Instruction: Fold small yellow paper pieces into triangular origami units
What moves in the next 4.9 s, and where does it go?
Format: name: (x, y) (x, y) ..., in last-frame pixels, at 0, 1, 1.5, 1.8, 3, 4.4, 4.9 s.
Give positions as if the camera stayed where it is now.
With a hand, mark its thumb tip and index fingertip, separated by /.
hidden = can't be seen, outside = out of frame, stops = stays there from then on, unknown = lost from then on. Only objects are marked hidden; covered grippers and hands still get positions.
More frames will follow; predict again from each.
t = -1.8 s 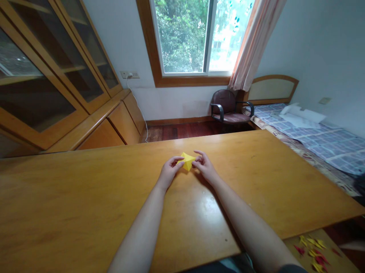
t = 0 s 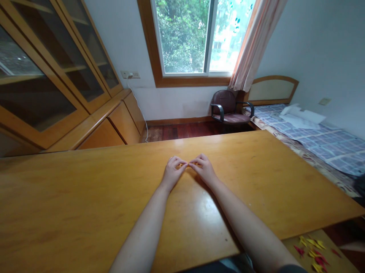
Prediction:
left hand: (187, 164)/(187, 165) (183, 161)/(184, 162) (183, 161)/(184, 161) (182, 160)/(183, 158) (185, 164)/(183, 156) (185, 165)/(184, 160) (181, 161)/(181, 155)
right hand: (190, 164)/(189, 164) (194, 160)/(194, 162) (193, 162)/(192, 156) (192, 164)/(191, 155) (191, 166)/(191, 160) (190, 166)/(189, 161) (192, 165)/(190, 156)

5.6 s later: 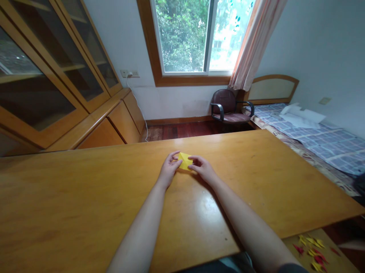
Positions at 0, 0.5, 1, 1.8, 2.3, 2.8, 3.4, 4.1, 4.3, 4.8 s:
left hand: (181, 161)/(179, 152) (184, 163)/(184, 158) (185, 162)/(184, 160) (186, 163)/(187, 163) (186, 163)/(187, 162) (186, 163)/(186, 163) (182, 161)/(182, 161) (184, 162)/(185, 163) (184, 162)/(185, 162) (182, 160)/(183, 158)
right hand: (189, 167)/(188, 160) (191, 163)/(189, 158) (189, 164)/(189, 160) (190, 164)/(189, 163) (190, 163)/(189, 164) (192, 163)/(190, 164) (195, 160)/(193, 159) (192, 163)/(190, 160) (192, 162)/(191, 161) (194, 160)/(193, 159)

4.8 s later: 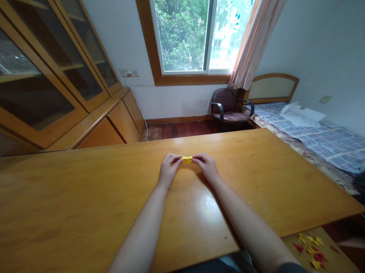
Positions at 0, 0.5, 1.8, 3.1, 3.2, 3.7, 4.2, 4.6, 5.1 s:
right hand: (194, 159)/(193, 158) (192, 162)/(191, 161) stops

